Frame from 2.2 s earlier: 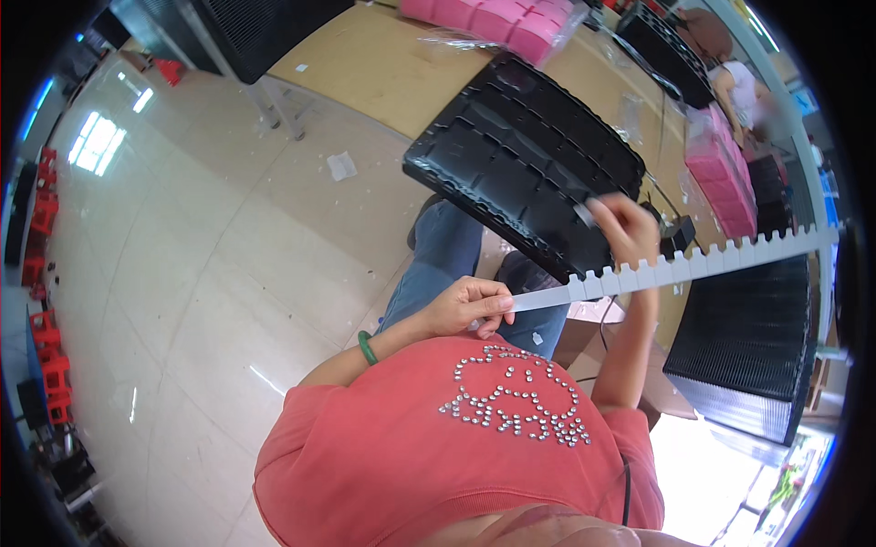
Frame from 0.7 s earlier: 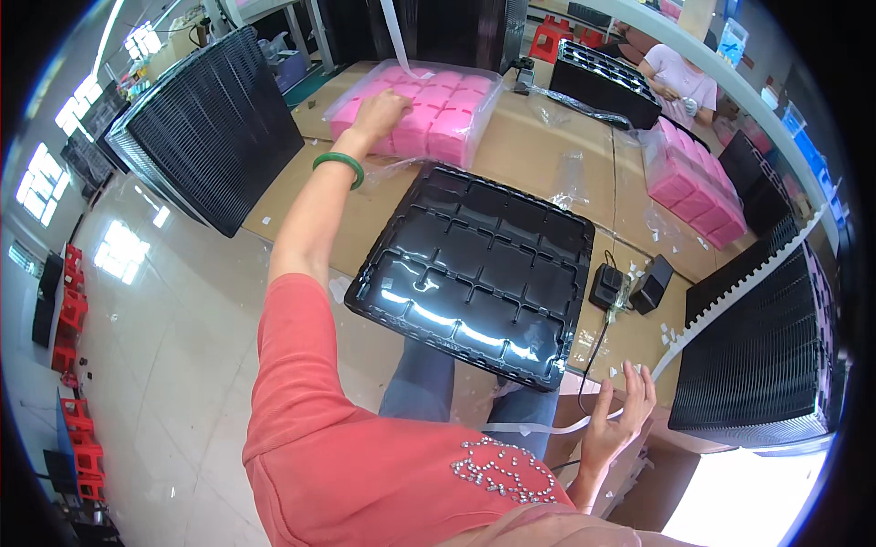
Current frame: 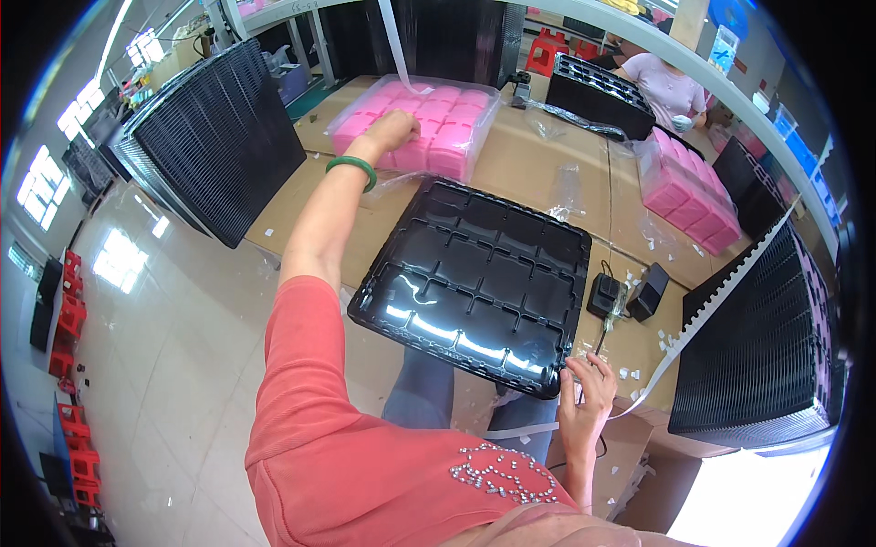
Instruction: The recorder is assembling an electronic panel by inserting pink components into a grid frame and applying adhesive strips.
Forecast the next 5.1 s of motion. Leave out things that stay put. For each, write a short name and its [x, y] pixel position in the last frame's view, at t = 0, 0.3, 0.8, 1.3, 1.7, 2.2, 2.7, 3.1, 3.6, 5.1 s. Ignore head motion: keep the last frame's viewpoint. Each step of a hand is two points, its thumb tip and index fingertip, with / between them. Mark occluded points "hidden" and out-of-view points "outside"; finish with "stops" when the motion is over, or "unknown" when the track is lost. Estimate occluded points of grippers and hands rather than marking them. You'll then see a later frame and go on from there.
pink slotted foam sheet: [422, 109] [428, 109] [461, 124] [565, 151] [524, 240] [490, 279] [487, 287] [494, 286] [484, 278] [485, 280]
left hand: [413, 137]/[416, 134] [421, 88]/[420, 84] [541, 55]/[528, 44] [496, 138]/[501, 126] [429, 260]/[436, 251] [389, 293]/[400, 285] [377, 321]/[400, 302] [505, 250]/[526, 245] [449, 219]/[462, 220] [377, 302]/[399, 292]
right hand: [566, 376]/[570, 364] [562, 349]/[565, 337] [541, 88]/[549, 73] [627, 206]/[625, 182] [573, 328]/[568, 310] [551, 369]/[551, 356] [576, 385]/[566, 367] [572, 257]/[562, 252] [575, 262]/[565, 255] [565, 351]/[554, 335]

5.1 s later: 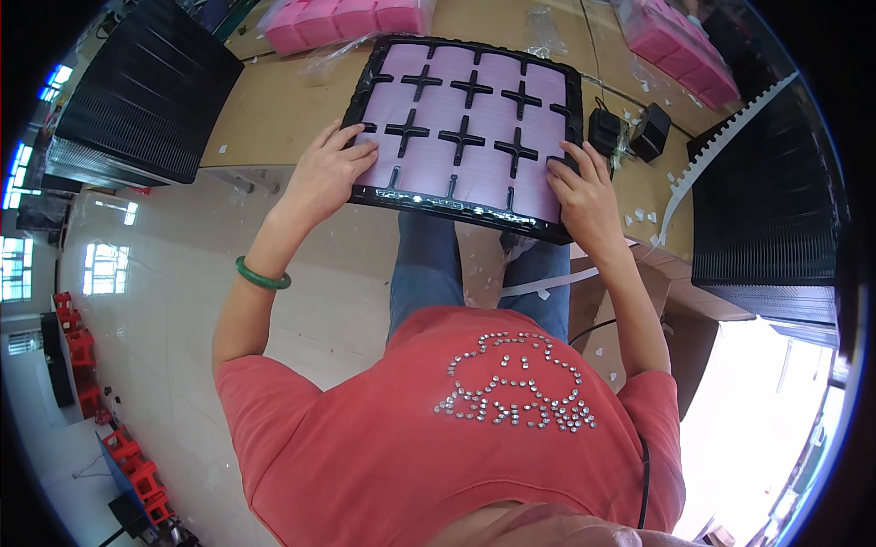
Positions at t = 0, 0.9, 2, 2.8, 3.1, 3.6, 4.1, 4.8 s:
black plastic grid tray: [465, 126] [461, 123] [464, 127] [469, 128] [494, 139] [813, 273] [818, 231] [830, 241]
pink slotted foam sheet: [465, 120] [463, 118] [461, 121] [464, 123] [477, 130] [805, 254] [821, 222] [832, 234]
left hand: [349, 168]/[372, 152] [408, 179]/[435, 168] [342, 174]/[362, 161] [331, 146]/[332, 140] [334, 155]/[336, 145] [644, 111]/[657, 77] [799, 153]/[789, 146] [819, 232]/[796, 226]
right hand: [566, 190]/[552, 173] [508, 192]/[493, 180] [568, 211]/[556, 198] [577, 207]/[582, 190] [590, 212]/[594, 194] [746, 498]/[789, 439] unknown

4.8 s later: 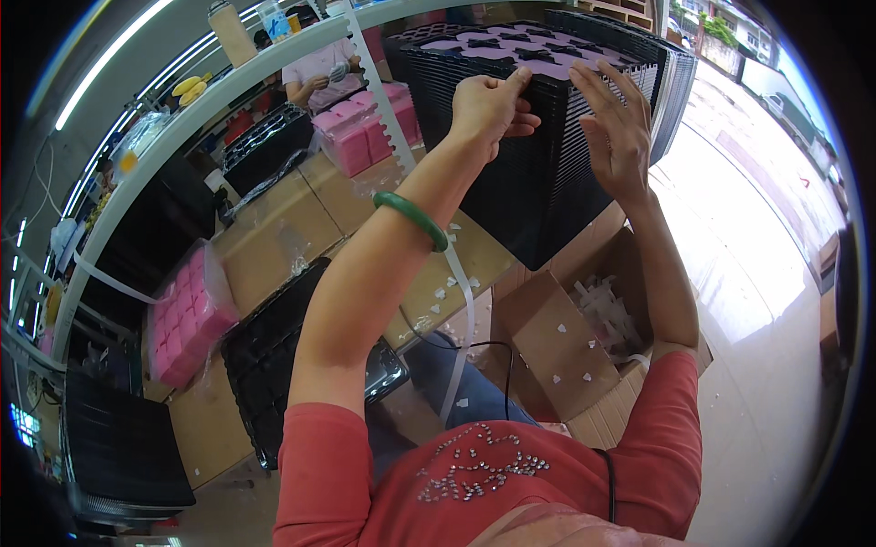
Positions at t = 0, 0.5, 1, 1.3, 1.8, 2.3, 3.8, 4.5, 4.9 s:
long white notched adhesive strip: [411, 171] [433, 208] [410, 257] [403, 257] [428, 261] [422, 258] [404, 255] [392, 246] [394, 243]
left hand: [528, 69]/[519, 97] [458, 237]/[445, 235] [424, 352]/[441, 366] [398, 393]/[419, 394] [414, 407]/[434, 409] [414, 405]/[435, 410] [396, 416]/[417, 421] stops
right hand: [587, 111]/[579, 79] [541, 280]/[530, 246] [438, 327]/[422, 328] [401, 326]/[399, 326] [374, 334]/[371, 329] [375, 334]/[374, 326] [328, 255]/[336, 249] [325, 246]/[327, 244] [326, 247]/[329, 245]

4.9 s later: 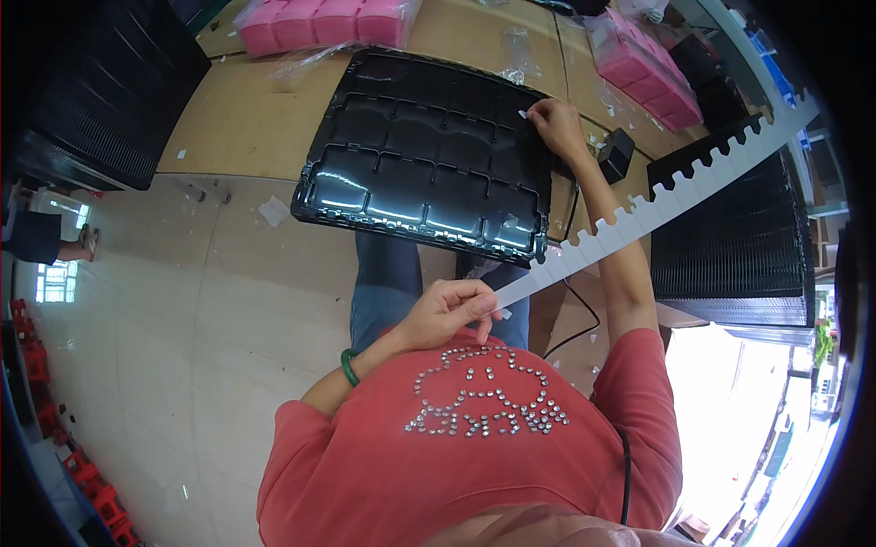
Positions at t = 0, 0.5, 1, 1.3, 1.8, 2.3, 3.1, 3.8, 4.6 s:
long white notched adhesive strip: [654, 215] [657, 207] [661, 216] [657, 214] [663, 215] [663, 206] [637, 230] [642, 210] [640, 200]
small white adhesive tab: hidden hidden hidden hidden hidden hidden hidden [416, 91] [388, 70]
left hand: [490, 301]/[495, 319] [488, 303]/[493, 322] [496, 303]/[499, 323] [494, 303]/[498, 322] [500, 305]/[503, 325] [497, 303]/[500, 322] [490, 306]/[486, 334] [459, 301]/[465, 323] [460, 292]/[465, 314]
right hand: [531, 112]/[532, 112] [535, 115]/[537, 113] [529, 108]/[535, 105] [528, 109]/[533, 100] [527, 108]/[534, 104] [526, 112]/[533, 111] [546, 280]/[538, 270] [427, 85]/[432, 86] [393, 66]/[396, 67]

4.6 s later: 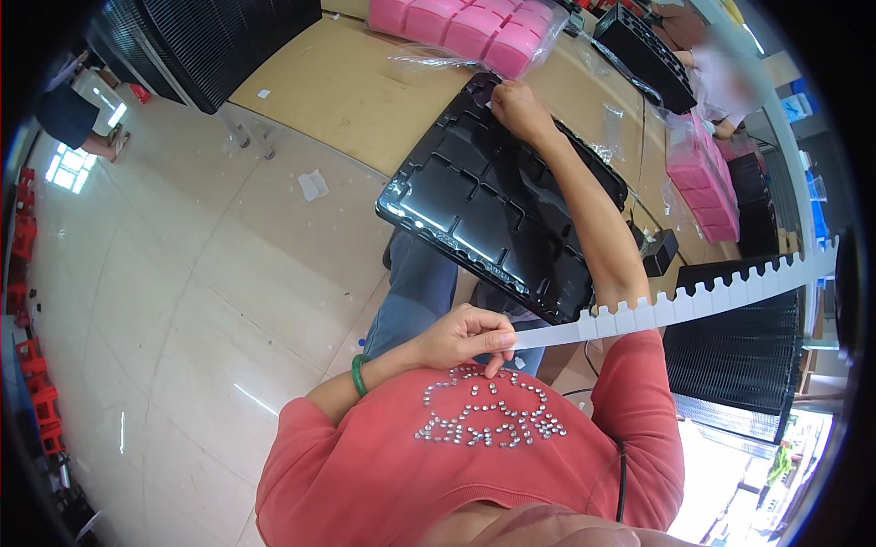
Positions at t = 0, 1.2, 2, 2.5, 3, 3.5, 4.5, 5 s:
long white notched adhesive strip: [682, 308] [676, 315] [684, 315] [687, 308] [692, 302] [682, 310] [740, 311] [740, 311]
small white adhesive tab: hidden hidden [440, 177] [436, 170] [437, 165] [571, 250] hidden hidden
left hand: [510, 340]/[506, 360] [506, 352]/[498, 374] [499, 355]/[494, 376] [502, 352]/[498, 373] [508, 349]/[502, 369] [503, 357]/[503, 372] [452, 348]/[460, 331] [428, 311]/[435, 310]
right hand: [497, 104]/[498, 105] [592, 330]/[589, 308] [453, 172]/[457, 172] [445, 165]/[448, 162] [445, 161]/[447, 158] [584, 251]/[581, 252] [524, 41]/[525, 34] [517, 52]/[516, 49]

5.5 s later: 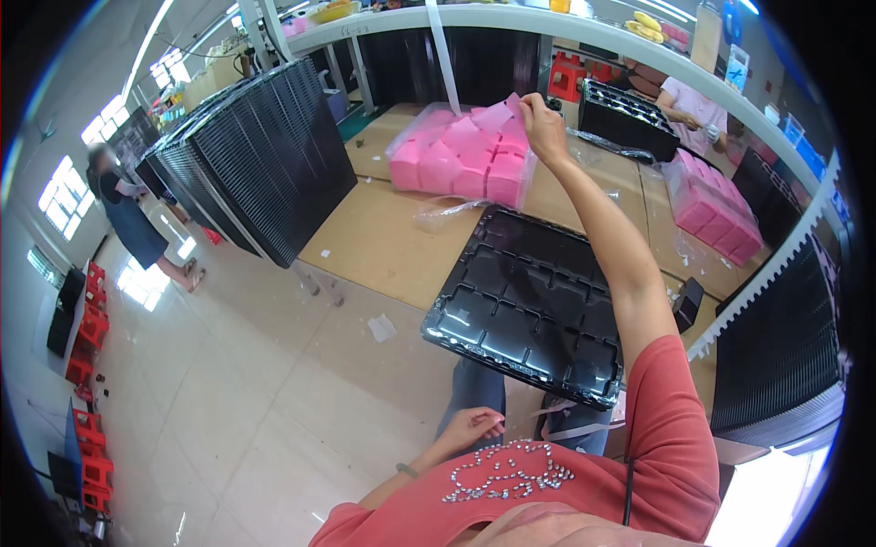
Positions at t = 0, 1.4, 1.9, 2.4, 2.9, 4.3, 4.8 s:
pink slotted foam sheet: [468, 134] [572, 285] [611, 254] [562, 291] [548, 291] [551, 299] [541, 302]
left hand: [496, 417]/[503, 417] [541, 206]/[537, 216] [547, 176]/[546, 183] [499, 241]/[482, 238] [467, 264]/[454, 240] [492, 263]/[498, 250] [518, 248]/[533, 247]
right hand: [522, 106]/[525, 104] [649, 318]/[652, 308] [657, 338]/[663, 331] [607, 366]/[609, 359] [594, 367]/[597, 359] [627, 321]/[628, 314] [587, 267]/[575, 262]

